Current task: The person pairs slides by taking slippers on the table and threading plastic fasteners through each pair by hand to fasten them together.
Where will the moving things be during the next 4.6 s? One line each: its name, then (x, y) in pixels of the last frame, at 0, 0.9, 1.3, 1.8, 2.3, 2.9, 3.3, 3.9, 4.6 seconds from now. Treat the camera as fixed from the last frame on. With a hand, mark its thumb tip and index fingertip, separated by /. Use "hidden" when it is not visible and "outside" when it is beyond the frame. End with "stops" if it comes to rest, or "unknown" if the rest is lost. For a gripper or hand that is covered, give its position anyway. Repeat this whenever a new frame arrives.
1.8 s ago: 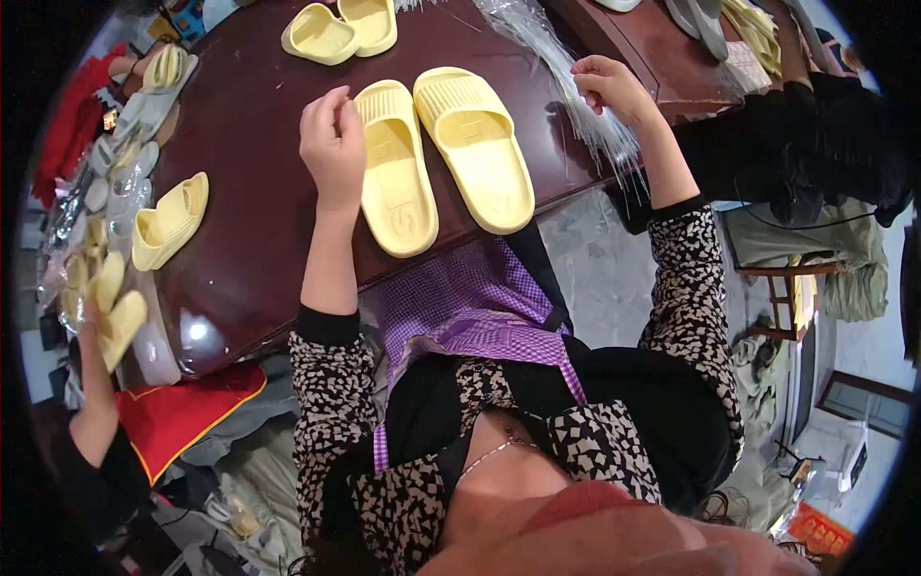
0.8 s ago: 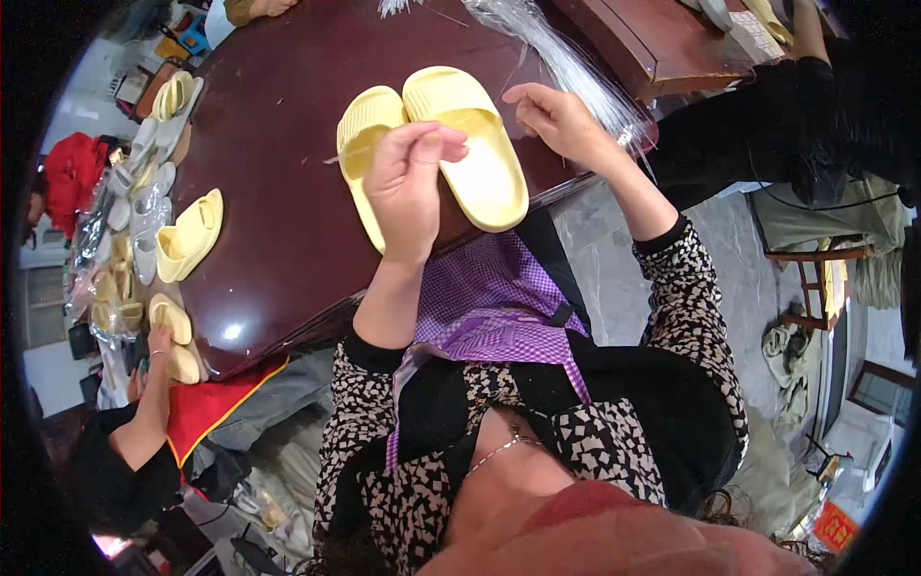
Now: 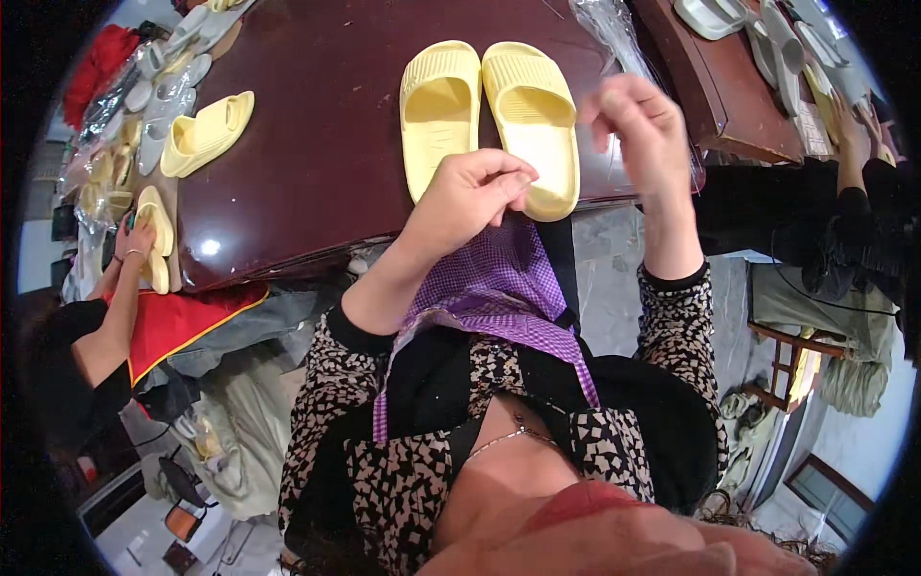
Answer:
yellow slide slipper (left foot): (439, 118) (439, 118) (439, 118) (439, 118) (439, 118) (439, 118) (439, 118) (456, 131) (440, 185)
thin clear plastic fastener: (550, 161) (512, 202) (518, 197) (533, 152) (538, 120) (540, 116) (533, 22) (460, 11) (466, 26)
left hand: (526, 176)/(539, 178) (488, 230)/(487, 222) (495, 215)/(495, 206) (513, 175)/(512, 175) (513, 149)/(514, 146) (540, 174)/(533, 174) (463, 118)/(468, 110) (485, 111)/(491, 100) (463, 41)/(468, 41)
right hand: (601, 92)/(592, 102) (563, 131)/(576, 136) (561, 127)/(573, 130) (553, 121)/(566, 120) (554, 44)/(562, 44) (552, 46)/(557, 45) (538, 33)/(539, 32) (464, 27)/(463, 31) (473, 26)/(467, 27)

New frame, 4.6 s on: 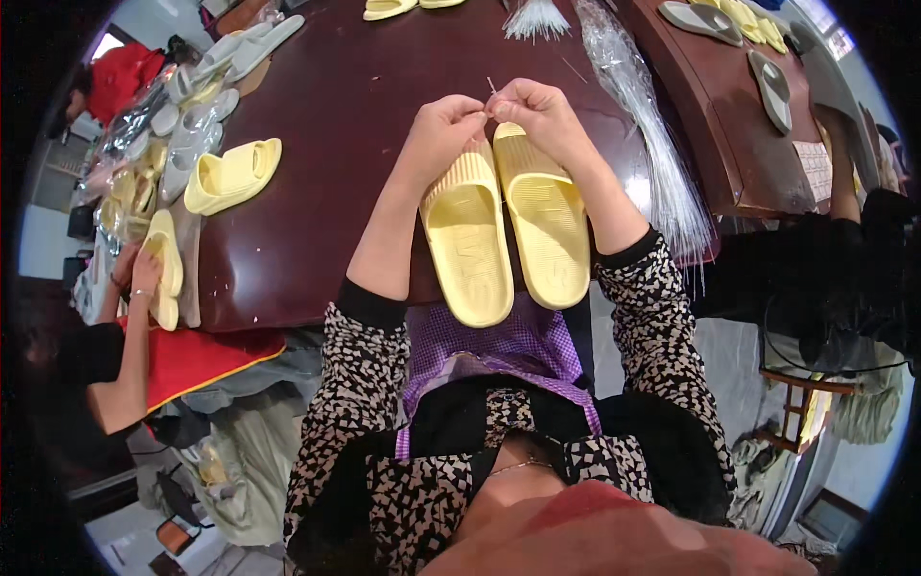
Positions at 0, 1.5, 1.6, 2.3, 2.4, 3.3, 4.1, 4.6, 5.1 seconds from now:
yellow slide slipper (left foot): (468, 230) (468, 230) (468, 230) (468, 230) (468, 230) (468, 230) (537, 168) (704, 89) (700, 83)
yellow slide slipper (right foot): (545, 219) (545, 219) (545, 219) (545, 219) (545, 219) (545, 219) (605, 132) (736, 125) (744, 123)
thin clear plastic fastener: (489, 104) (476, 110) (476, 109) (474, 117) (481, 122) (484, 123) hidden hidden hidden
left hand: (487, 118)/(491, 117) (467, 107)/(470, 105) (467, 108)/(469, 106) (466, 118)/(469, 115) (468, 122)/(470, 120) (478, 129)/(480, 126) (436, 76)/(434, 68) (448, 74)/(445, 66) (461, 94)/(508, 24)
right hand: (495, 104)/(490, 104) (490, 122)/(488, 120) (490, 123)/(488, 121) (481, 128)/(480, 126) (492, 131)/(491, 127) (494, 123)/(491, 121) (567, 146)/(572, 145) (725, 75)/(723, 66) (662, 252)/(647, 205)

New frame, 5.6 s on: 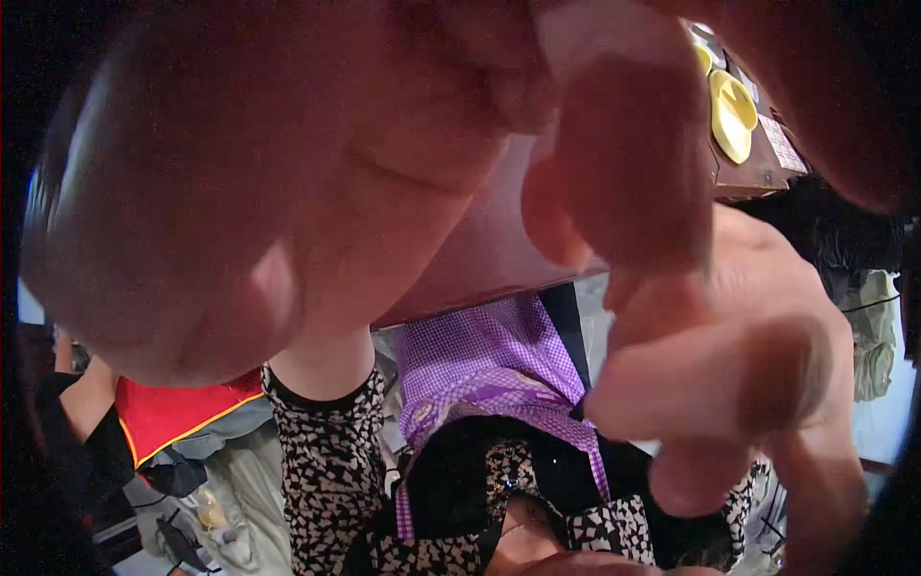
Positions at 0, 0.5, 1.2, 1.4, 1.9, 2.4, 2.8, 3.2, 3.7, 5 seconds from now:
yellow slide slipper (left foot): (136, 232) (136, 232) (174, 241) (231, 201) (352, 186) (369, 184) (304, 143) (312, 204) (411, 165) (376, 194)
yellow slide slipper (right foot): (179, 206) (179, 206) (227, 210) (308, 197) (464, 189) (464, 187) (484, 157) (611, 224) (502, 186) (502, 186)
left hand: (280, 213)/(314, 55) (144, 265)/(129, 54) (202, 223)/(207, 228) (269, 203)/(273, 192) (419, 213)/(408, 178) (377, 191)/(337, 163) (295, 174)/(238, 160) (263, 198)/(247, 145) (434, 172)/(435, 133) (610, 231)/(616, 222)
right hand: outside/(642, 447) outside/(710, 525) (519, 220)/(497, 202) (500, 209)/(481, 184) (523, 178)/(513, 165) (545, 183)/(535, 145) (576, 167)/(571, 130) (625, 111)/(607, 98) (625, 70)/(621, 60) (670, 250)/(672, 223)

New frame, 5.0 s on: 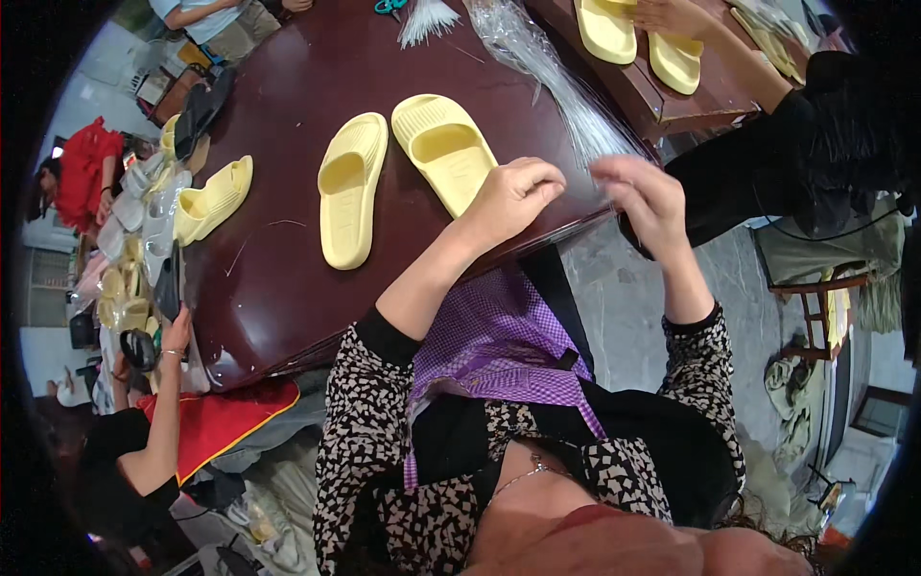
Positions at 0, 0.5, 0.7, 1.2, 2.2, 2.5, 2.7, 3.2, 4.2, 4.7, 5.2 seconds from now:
yellow slide slipper (left foot): (351, 190) (351, 190) (351, 190) (351, 190) (351, 190) (351, 190) (351, 190) (351, 190) (351, 190) (385, 199) (383, 201)
thin clear plastic fastener: (567, 183) (441, 147) (342, 184) (373, 212) (439, 265) (424, 230) (409, 195) (433, 178) (402, 76) (390, 94) (384, 109)
left hand: (554, 186)/(558, 177) (442, 162)/(451, 163) (350, 192)/(358, 191) (370, 215)/(376, 219) (395, 298)/(396, 292) (388, 249)/(384, 244) (379, 206)/(376, 203) (417, 186)/(412, 188) (457, 177)/(448, 183) (481, 172)/(470, 175) (471, 172)/(461, 175)
right hand: (609, 189)/(602, 163) (556, 102)/(548, 77) (556, 99)/(549, 75) (494, 136)/(466, 111) (503, 221)/(492, 221) (479, 192)/(476, 192) (466, 162)/(462, 163) (479, 150)/(454, 137) (420, 91)/(423, 91) (411, 101)/(407, 99) (408, 107)/(401, 106)

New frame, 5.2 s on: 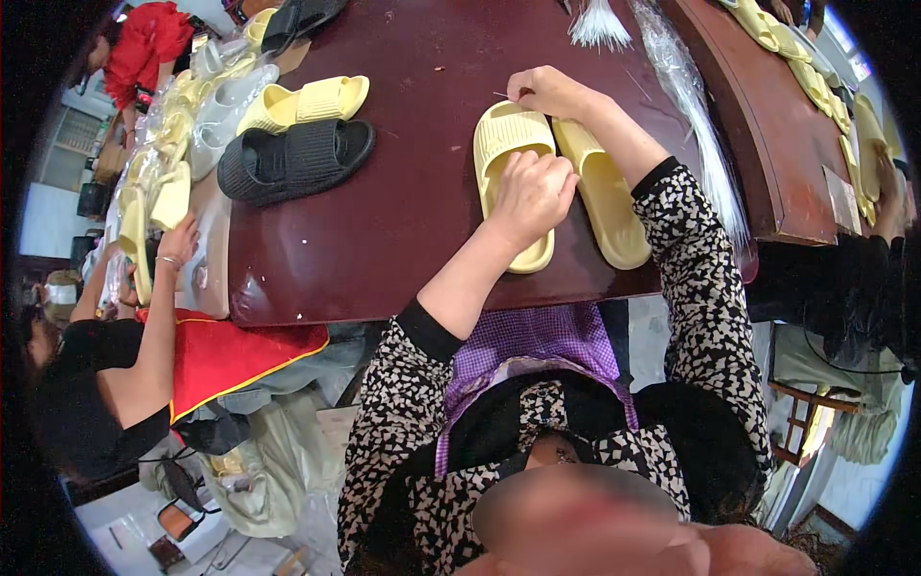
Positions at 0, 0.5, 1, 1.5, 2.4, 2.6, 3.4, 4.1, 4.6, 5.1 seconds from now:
yellow slide slipper (left foot): (514, 183) (513, 185) (499, 212) stops
thin clear plastic fastener: (505, 95) (503, 98) (518, 84) (498, 106) (500, 108) (501, 108) (502, 110) (502, 112) (504, 127) (497, 121)
left hand: (574, 181)/(564, 180) (573, 180)/(563, 180) (554, 157)/(553, 148) (488, 114)/(492, 107) (491, 109)/(490, 106) (492, 110)/(491, 107) (492, 111)/(494, 108) (493, 112)/(495, 110) (497, 128)/(499, 126) (480, 130)/(483, 121)
right hand: (521, 100)/(514, 97) (519, 101)/(513, 97) (526, 81)/(522, 75) (517, 110)/(506, 102) (522, 118)/(520, 118) (522, 119)/(519, 118) (520, 117)/(516, 115) (517, 118)/(514, 115) (516, 130)/(512, 130) (521, 126)/(516, 118)

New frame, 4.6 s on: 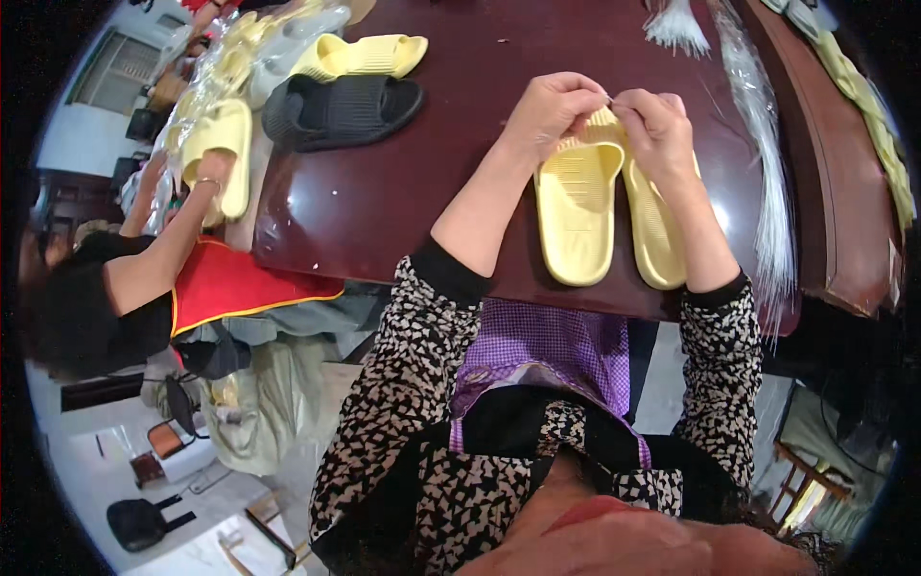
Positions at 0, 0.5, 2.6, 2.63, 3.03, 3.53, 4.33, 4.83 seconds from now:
black slide slipper (left foot): (302, 114) (302, 114) (512, 138) (510, 139) (521, 130) (504, 116) (539, 144) (582, 142)
black slide slipper (right foot): (366, 108) (366, 108) (620, 179) (618, 180) (627, 182) (612, 171) (699, 165) (662, 156)
left hand: (602, 98)/(605, 97) (584, 96)/(587, 87) (543, 175)/(514, 140) (534, 173)/(499, 138) (520, 149)/(457, 110) (516, 146)/(451, 101) (513, 122)/(514, 61) (593, 93)/(585, 69)
right hand: (622, 107)/(619, 105) (628, 104)/(626, 95) (684, 185)/(671, 183) (688, 188)/(674, 185) (690, 212)/(679, 203) (666, 207)/(656, 195) (757, 100)/(742, 95) (777, 114)/(774, 103)

